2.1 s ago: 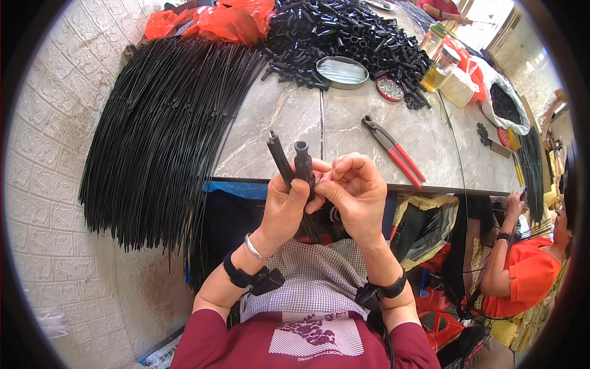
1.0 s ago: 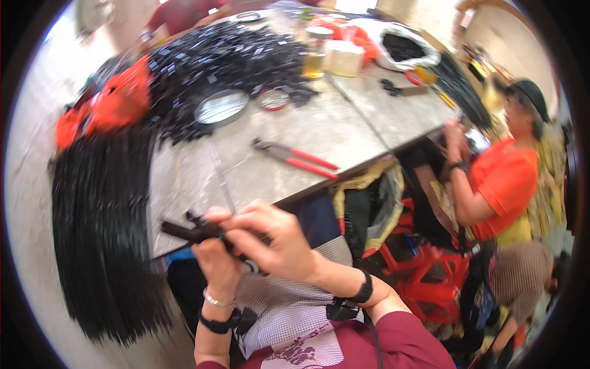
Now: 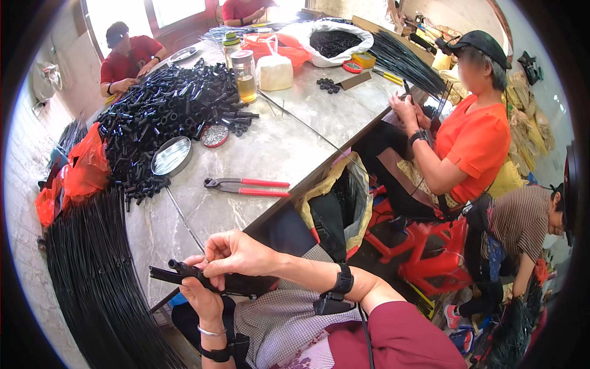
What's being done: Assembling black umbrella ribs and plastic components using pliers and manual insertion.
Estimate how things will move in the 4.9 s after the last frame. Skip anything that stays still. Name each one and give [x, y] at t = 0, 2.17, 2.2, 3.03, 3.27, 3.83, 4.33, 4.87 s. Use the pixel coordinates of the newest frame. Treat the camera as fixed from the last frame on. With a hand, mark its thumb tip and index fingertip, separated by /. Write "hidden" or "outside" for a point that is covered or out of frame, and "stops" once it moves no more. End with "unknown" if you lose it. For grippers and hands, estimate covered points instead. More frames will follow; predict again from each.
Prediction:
bundle of black umbrella ribs with runner: [205, 281] [172, 320] [172, 321] [174, 319] [190, 335] hidden [179, 332] [170, 294]
red-handled pliers: [244, 186] [244, 186] [244, 186] [244, 186] [244, 186] [237, 183] [292, 237] [234, 299]
left hand: [182, 280]/[199, 257] [148, 292]/[144, 296] [148, 291]/[142, 295] [152, 288]/[140, 288] [149, 304]/[165, 303] unknown
right hand: [205, 270]/[210, 265] [286, 258]/[284, 262] [286, 258]/[284, 262] [288, 257]/[287, 260] [294, 229]/[293, 228] [248, 189]/[245, 168] [324, 247]/[293, 240] [273, 299]/[249, 298]

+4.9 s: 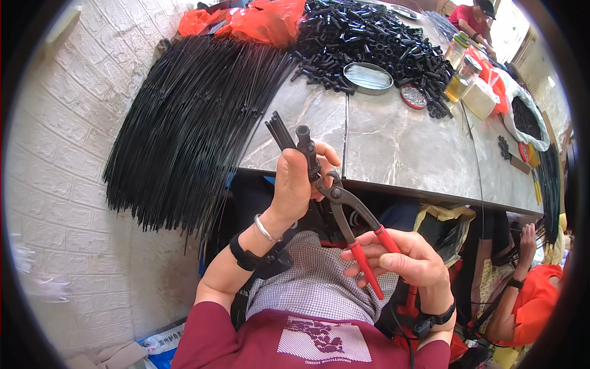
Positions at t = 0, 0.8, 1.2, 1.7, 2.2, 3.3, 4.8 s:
bundle of black umbrella ribs with runner: [302, 173] [304, 180] [313, 182] [322, 183] [328, 178] [252, 196] [416, 202]
red-handled pliers: [360, 231] [356, 232] [364, 235] [378, 232] [375, 227] [427, 165] [427, 165]
left hand: [285, 154]/[333, 164] [294, 172]/[336, 176] [309, 174]/[345, 175] [319, 174]/[355, 174] [324, 162]/[360, 172] [83, 143]/[105, 144] [309, 208]/[304, 208]
right hand: [385, 259]/[358, 239] [380, 252]/[360, 251] [384, 254]/[362, 247] [397, 257]/[378, 247] [385, 252]/[378, 256] [451, 190]/[459, 178] [440, 161]/[434, 155]

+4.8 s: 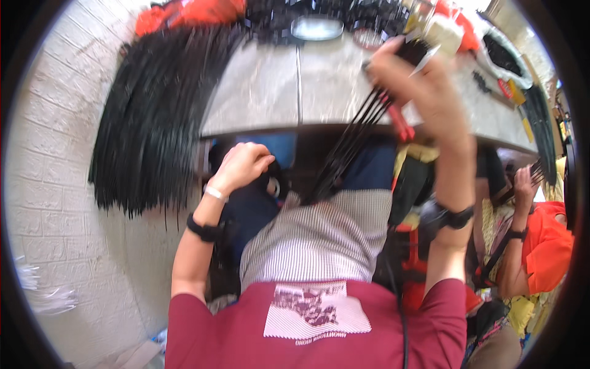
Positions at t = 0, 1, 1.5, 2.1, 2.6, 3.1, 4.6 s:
bundle of black umbrella ribs with runner: [366, 120] hidden hidden [395, 126] [305, 106] [306, 103] [300, 89]
left hand: [275, 161]/[272, 162] [336, 200]/[331, 191] [343, 171]/[342, 166] [279, 192]/[283, 188] [305, 60]/[309, 31] [306, 49]/[316, 35] [284, 67]/[288, 42]

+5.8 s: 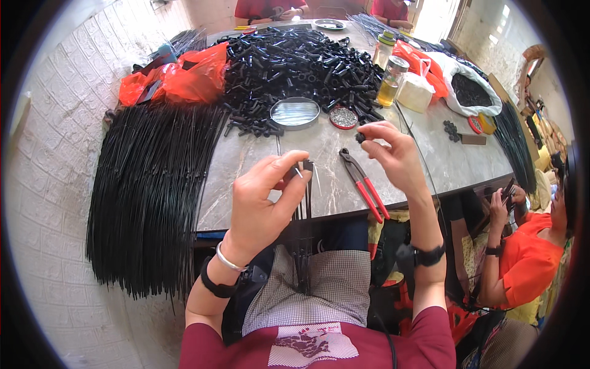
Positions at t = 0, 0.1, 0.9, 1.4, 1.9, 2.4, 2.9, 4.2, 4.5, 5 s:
bundle of black umbrella ribs with runner: [302, 223] [302, 225] [301, 234] [294, 234] [293, 236] [299, 239] [307, 235] [314, 229] [311, 230] [303, 239]
round black plastic notched cap: [360, 137] [349, 145] [306, 168] [297, 170] [291, 173] [291, 180] [292, 175] [303, 170] [300, 172] [281, 176]
left hand: [301, 176]/[306, 153] [305, 176]/[309, 153] [301, 180]/[306, 153] [289, 180]/[295, 155] [293, 184]/[293, 161] [289, 185]/[301, 171] [286, 180]/[304, 166] [301, 177]/[309, 158] [299, 180]/[308, 162] [266, 181]/[294, 164]
right hand: [365, 147]/[361, 134] [358, 152]/[351, 134] [328, 173]/[312, 156] [304, 185]/[300, 156] [304, 185]/[301, 166] [305, 197]/[307, 182] [314, 192]/[311, 183] [317, 191]/[319, 176] [315, 195]/[314, 182] [293, 209]/[300, 198]

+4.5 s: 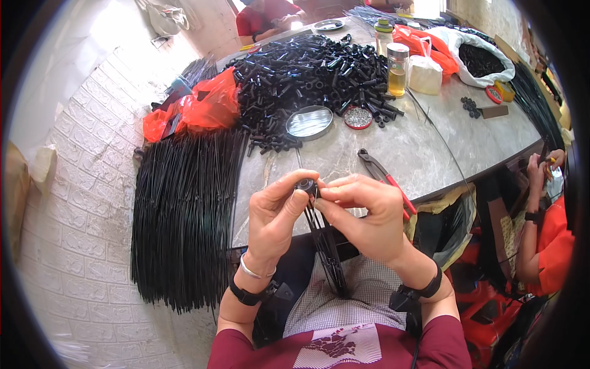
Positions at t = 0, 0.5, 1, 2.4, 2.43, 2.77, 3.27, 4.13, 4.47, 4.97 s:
round black plastic notched cap: [306, 185] [288, 192] [288, 200] [309, 181] [309, 181] [312, 180] [312, 184] [308, 186] [310, 186] [314, 179]
left hand: [305, 193]/[314, 173] [275, 199]/[301, 178] [273, 206]/[293, 189] [307, 190]/[317, 169] [307, 191]/[317, 170] [312, 189]/[319, 168] [313, 193]/[318, 170] [306, 195]/[314, 173] [310, 194]/[316, 172] [316, 189]/[317, 165]
right hand: [323, 204]/[321, 193] [305, 220]/[307, 210] [300, 227]/[312, 209] [325, 201]/[322, 189] [325, 201]/[322, 189] [329, 201]/[327, 190] [326, 206]/[325, 192] [321, 209]/[324, 195] [325, 205]/[327, 192] [324, 205]/[329, 195]

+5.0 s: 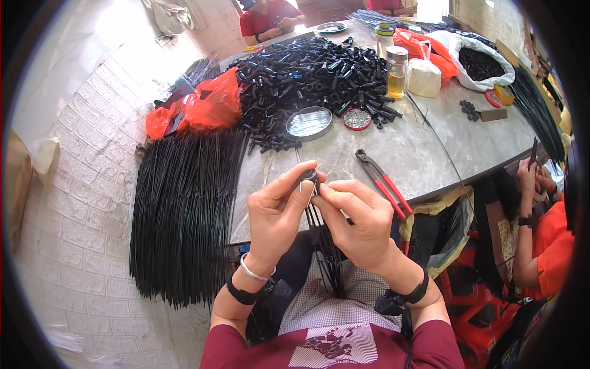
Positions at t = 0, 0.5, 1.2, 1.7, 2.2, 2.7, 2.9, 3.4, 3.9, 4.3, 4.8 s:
bundle of black umbrella ribs with runner: [323, 236] [323, 242] [319, 246] [325, 241] [327, 240] [311, 255] [314, 258] [323, 253] [324, 245] [325, 244] [321, 240]
round black plastic notched cap: [309, 176] [310, 180] [302, 182] [315, 176] [327, 175] [301, 189] [310, 192] [322, 188] [320, 185] [323, 185] [318, 179]
left hand: [311, 186]/[312, 163] [306, 192]/[311, 165] [306, 198]/[298, 167] [318, 198]/[317, 162] [328, 198]/[328, 161] [304, 212]/[302, 179] [302, 211]/[309, 181] [310, 199]/[324, 181] [313, 194]/[322, 172] [317, 203]/[324, 174] [312, 198]/[317, 170]
right hand: [319, 201]/[323, 192] [321, 200]/[325, 191] [312, 214]/[315, 193] [322, 207]/[325, 190] [328, 208]/[325, 194] [311, 224]/[301, 202] [317, 227]/[309, 207] [323, 224]/[321, 206] [320, 216]/[323, 203] [323, 218]/[326, 202] [317, 212]/[319, 199]

